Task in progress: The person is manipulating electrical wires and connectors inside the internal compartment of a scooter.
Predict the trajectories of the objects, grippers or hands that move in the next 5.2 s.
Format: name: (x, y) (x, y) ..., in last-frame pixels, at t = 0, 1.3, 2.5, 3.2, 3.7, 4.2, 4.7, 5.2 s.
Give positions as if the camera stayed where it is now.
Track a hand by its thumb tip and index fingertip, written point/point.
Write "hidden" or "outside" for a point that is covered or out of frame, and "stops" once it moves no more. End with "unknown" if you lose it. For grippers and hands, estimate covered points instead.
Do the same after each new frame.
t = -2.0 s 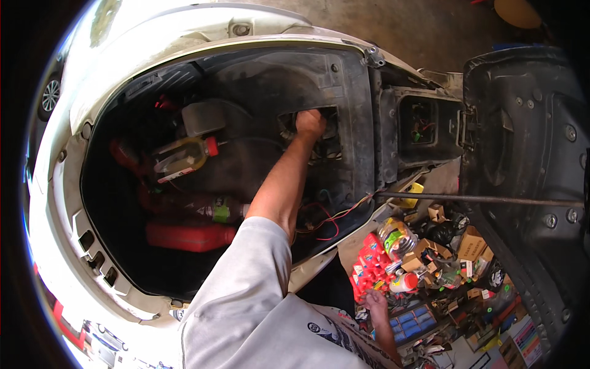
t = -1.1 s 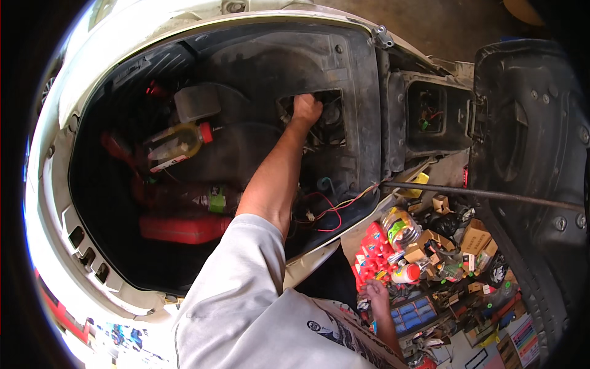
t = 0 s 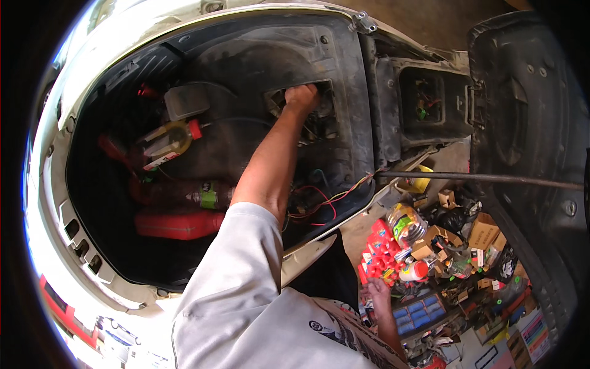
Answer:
right hand: (370, 284)/(368, 279) (381, 275)/(379, 272) (377, 278)/(375, 273) (382, 223)/(380, 213) (327, 185)/(323, 174) (376, 249)/(373, 242) (366, 215)/(363, 206) (326, 114)/(323, 95)

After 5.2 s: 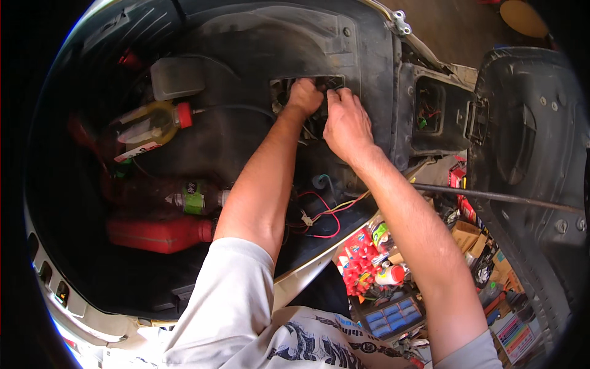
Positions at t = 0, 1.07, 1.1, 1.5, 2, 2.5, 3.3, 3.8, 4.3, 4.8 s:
left hand: (325, 87)/(318, 81) (318, 93)/(316, 84) (319, 93)/(317, 84) (319, 91)/(317, 94) (316, 88)/(316, 86) (321, 94)/(325, 85) (320, 93)/(325, 84) (325, 87)/(319, 86) (325, 83)/(324, 88) (324, 87)/(325, 92)
right hand: (337, 113)/(335, 91) (335, 92)/(339, 90) (335, 92)/(338, 88) (337, 95)/(338, 90) (334, 98)/(336, 92) (333, 94)/(337, 91) (334, 91)/(338, 91) (332, 90)/(335, 91) stops

